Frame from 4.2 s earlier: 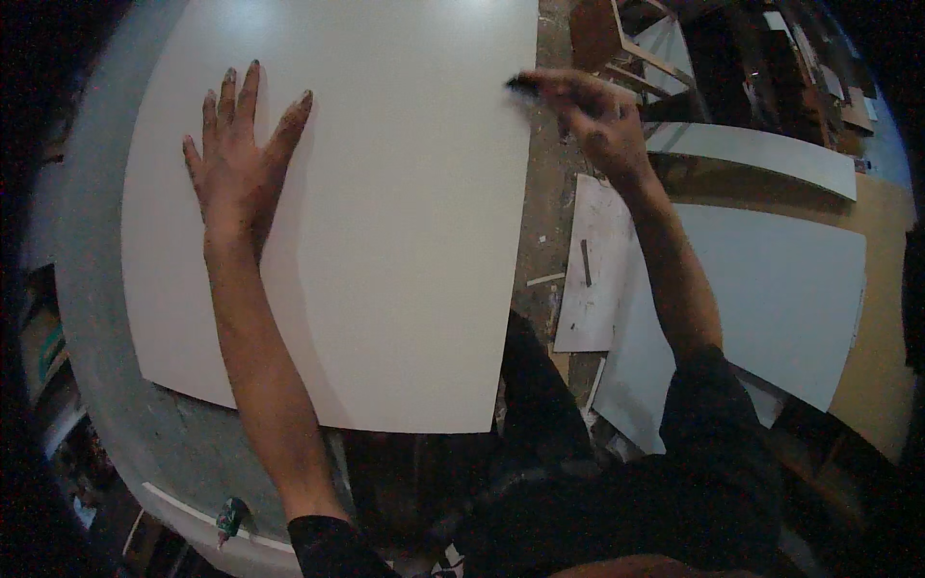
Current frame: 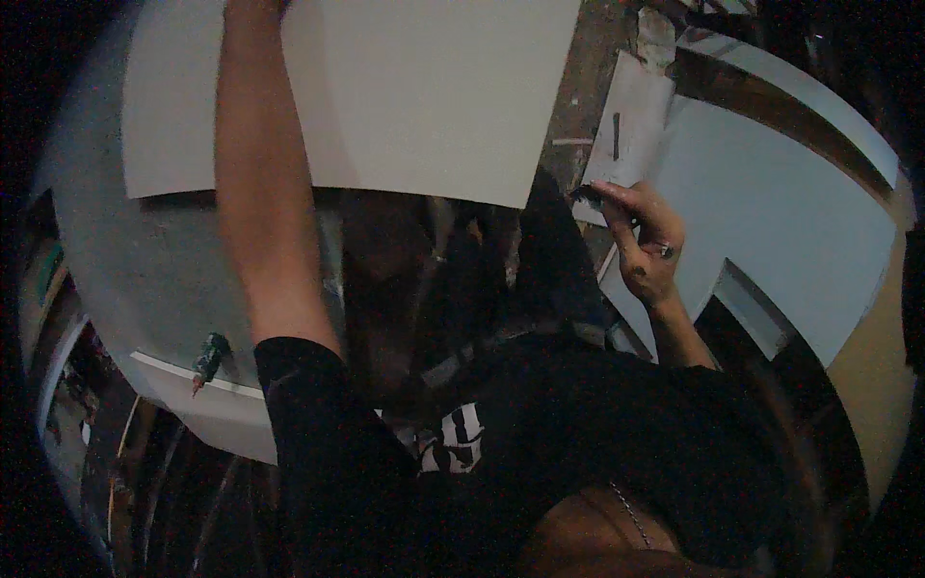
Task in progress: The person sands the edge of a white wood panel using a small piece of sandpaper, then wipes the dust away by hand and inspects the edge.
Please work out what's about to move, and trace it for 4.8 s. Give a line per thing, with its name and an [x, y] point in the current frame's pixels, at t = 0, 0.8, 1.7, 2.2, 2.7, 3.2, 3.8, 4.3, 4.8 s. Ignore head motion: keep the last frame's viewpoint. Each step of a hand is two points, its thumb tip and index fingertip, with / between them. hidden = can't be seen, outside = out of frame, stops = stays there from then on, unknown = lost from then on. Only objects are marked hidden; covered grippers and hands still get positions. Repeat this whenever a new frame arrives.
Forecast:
small dark blade-like sanding strip: [587, 194] [435, 159] [228, 342] [223, 384] [232, 419] [246, 423] [247, 435] [251, 428] [254, 427]
right hand: [609, 209]/[601, 186] [469, 190]/[466, 113] [285, 360]/[189, 318] [261, 411]/[206, 354] [275, 432]/[223, 396] [284, 434]/[231, 404] [290, 442]/[241, 434] [301, 422]/[243, 410] [314, 426]/[255, 414]

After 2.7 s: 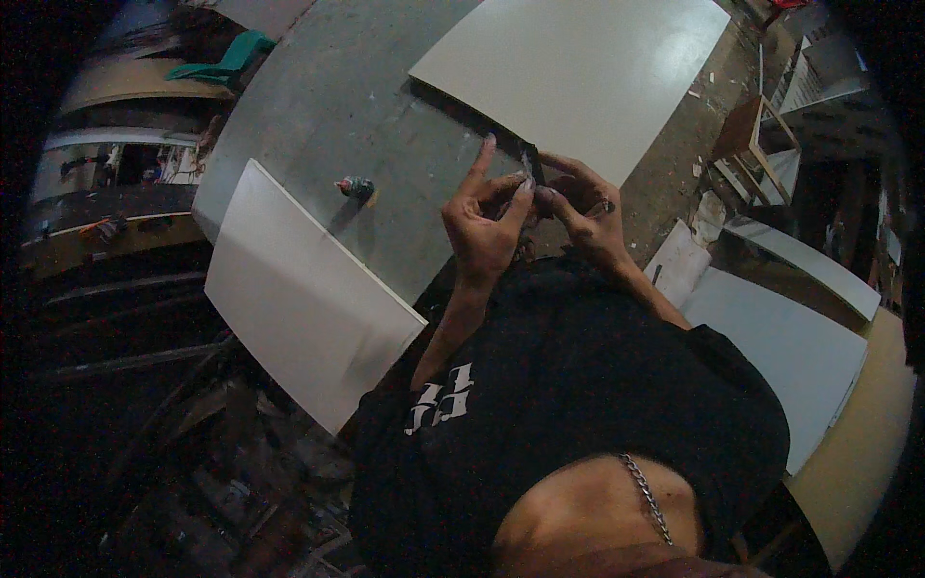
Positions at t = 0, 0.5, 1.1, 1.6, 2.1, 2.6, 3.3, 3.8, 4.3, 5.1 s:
small dark blade-like sanding strip: [535, 168] [530, 181] [523, 187] [530, 187] [532, 189] [535, 183] [537, 189] [539, 191] [545, 186] [542, 196]
left hand: [528, 185]/[492, 142] [523, 194]/[482, 157] [514, 194]/[477, 165] [520, 195]/[480, 160] [521, 191]/[494, 166] [526, 195]/[495, 162] [527, 194]/[497, 168] [518, 187]/[499, 166] [528, 195]/[495, 162] [525, 192]/[492, 164]
right hand: [541, 195]/[538, 159] [534, 205]/[534, 166] [531, 212]/[535, 175] [534, 216]/[534, 174] [541, 223]/[536, 182] [537, 211]/[537, 172] [541, 217]/[537, 181] [545, 221]/[538, 185] [547, 213]/[545, 172] [554, 231]/[543, 189]

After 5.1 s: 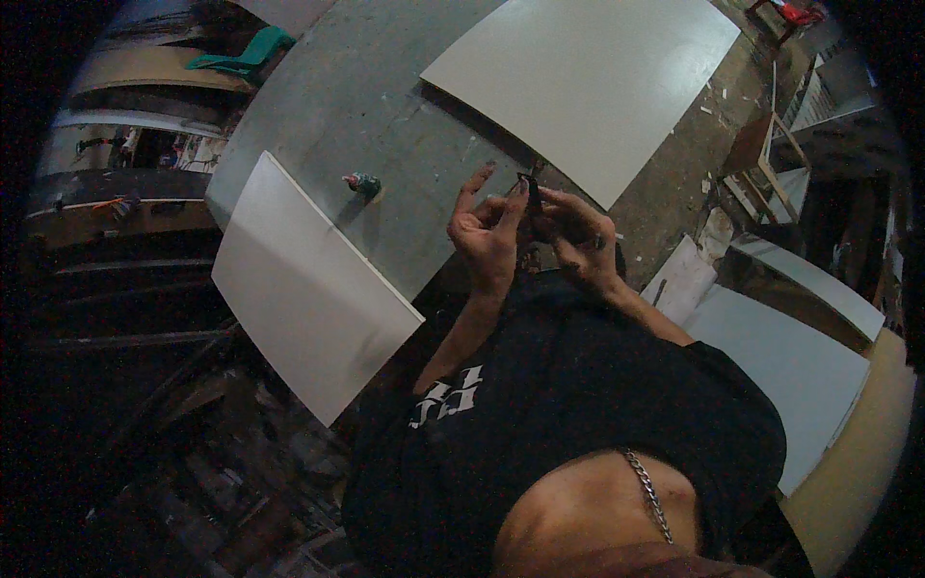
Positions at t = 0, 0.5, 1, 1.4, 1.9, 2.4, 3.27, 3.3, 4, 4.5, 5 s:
small dark blade-like sanding strip: [533, 197] [528, 191] [470, 188] [449, 200] stops
left hand: [521, 194]/[491, 166] [451, 199]/[421, 164] [422, 201]/[401, 174] [377, 273]/[356, 255] [447, 298]/[450, 290] [514, 306]/[517, 307] [590, 240]/[592, 251] [589, 235]/[592, 247] [634, 187]/[646, 198] [695, 190]/[683, 206] [694, 210]/[679, 210]
right hand: [549, 234]/[540, 192] [537, 195]/[534, 176] [475, 197]/[473, 186] [481, 229]/[476, 211] [581, 304]/[583, 295] [676, 336]/[675, 336] [711, 291]/[709, 292] [713, 288]/[711, 289] [747, 198]/[741, 195] [720, 179]/[710, 181] [707, 168]/[701, 170]

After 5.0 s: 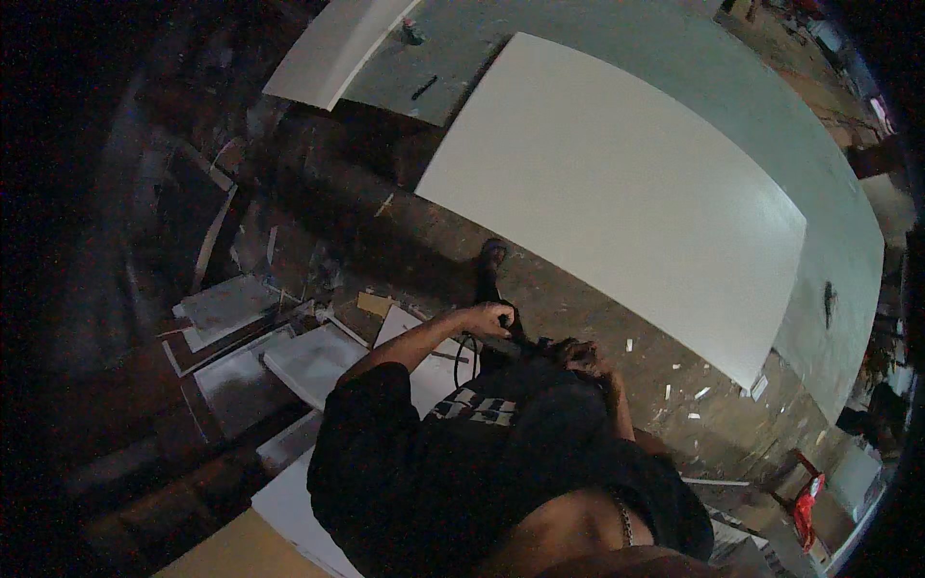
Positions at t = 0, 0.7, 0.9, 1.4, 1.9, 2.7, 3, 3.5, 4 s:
small dark blade-like sanding strip: [425, 88] [436, 92] [427, 101] [425, 76] [528, 179] [627, 382] [638, 387] [685, 377] [682, 375]
left hand: [505, 340]/[504, 326] [447, 112]/[438, 104] [431, 119]/[423, 111] [435, 97]/[423, 90] [529, 202]/[527, 181] [585, 242]/[582, 243] [650, 333]/[677, 332] [691, 333]/[691, 328] [693, 332]/[692, 328]
right hand: [567, 362]/[565, 358] [602, 372]/[604, 375] [581, 378]/[585, 381] [614, 386]/[621, 385] [555, 205]/[557, 201] [624, 379]/[630, 381] [638, 374]/[647, 371] [674, 353]/[682, 353] [667, 345]/[676, 349]

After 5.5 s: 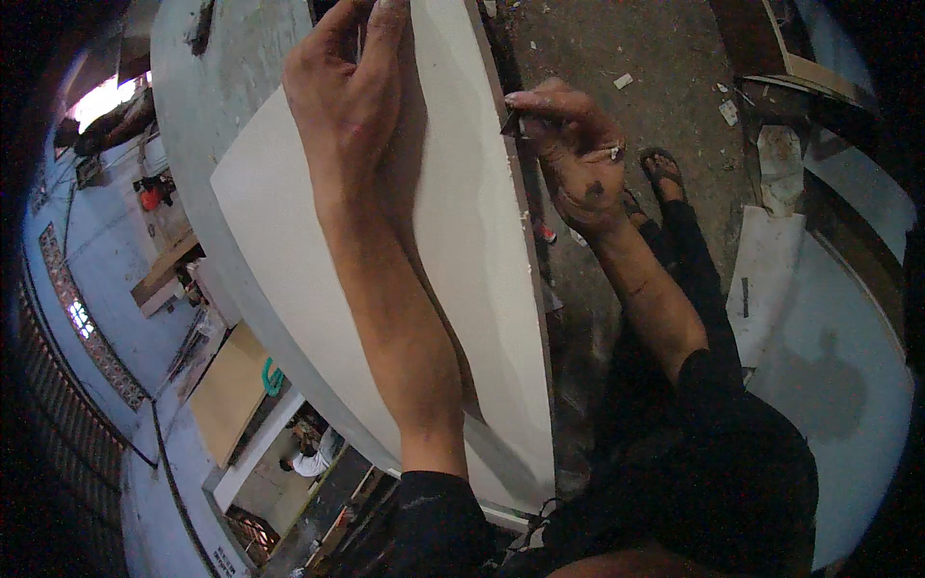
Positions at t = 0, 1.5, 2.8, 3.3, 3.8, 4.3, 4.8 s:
small dark blade-like sanding strip: [513, 123] [649, 221] [641, 233] [645, 241] [662, 237] [670, 241] [679, 248]
left hand: outside/[419, 7] [536, 302]/[447, 228] [564, 325]/[507, 253] outside [509, 112]/[430, 26] [552, 350]/[564, 285] [503, 94]/[484, 2]
right hand: [514, 131]/[517, 102] [656, 222]/[651, 207] [650, 239]/[643, 227] [651, 245]/[646, 231] [671, 238]/[665, 224] [676, 244]/[671, 230] [687, 249]/[682, 235]

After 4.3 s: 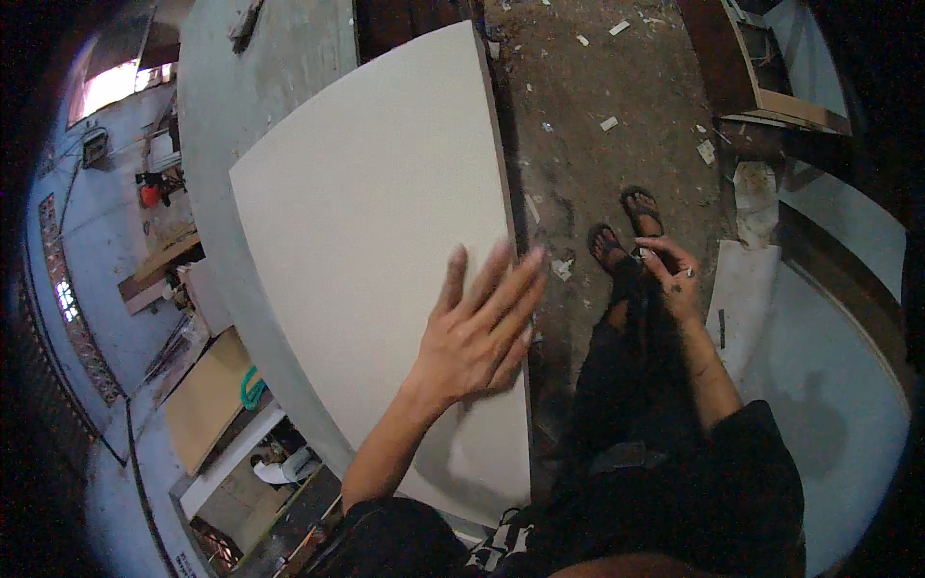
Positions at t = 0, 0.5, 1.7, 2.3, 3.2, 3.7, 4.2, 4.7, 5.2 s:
small dark blade-like sanding strip: [637, 253] [646, 259] [682, 42] outside outside outside outside outside outside
left hand: [526, 332]/[537, 270] [494, 109]/[487, 40] [591, 154]/[530, 80] [436, 64]/[359, 133] [436, 89]/[358, 164] [429, 82]/[350, 159] [491, 60]/[398, 86] [335, 74]/[283, 124] [309, 88]/[276, 112]
right hand: [643, 255]/[638, 243] [653, 259]/[649, 247] [687, 30]/[676, 25] outside outside outside outside outside outside

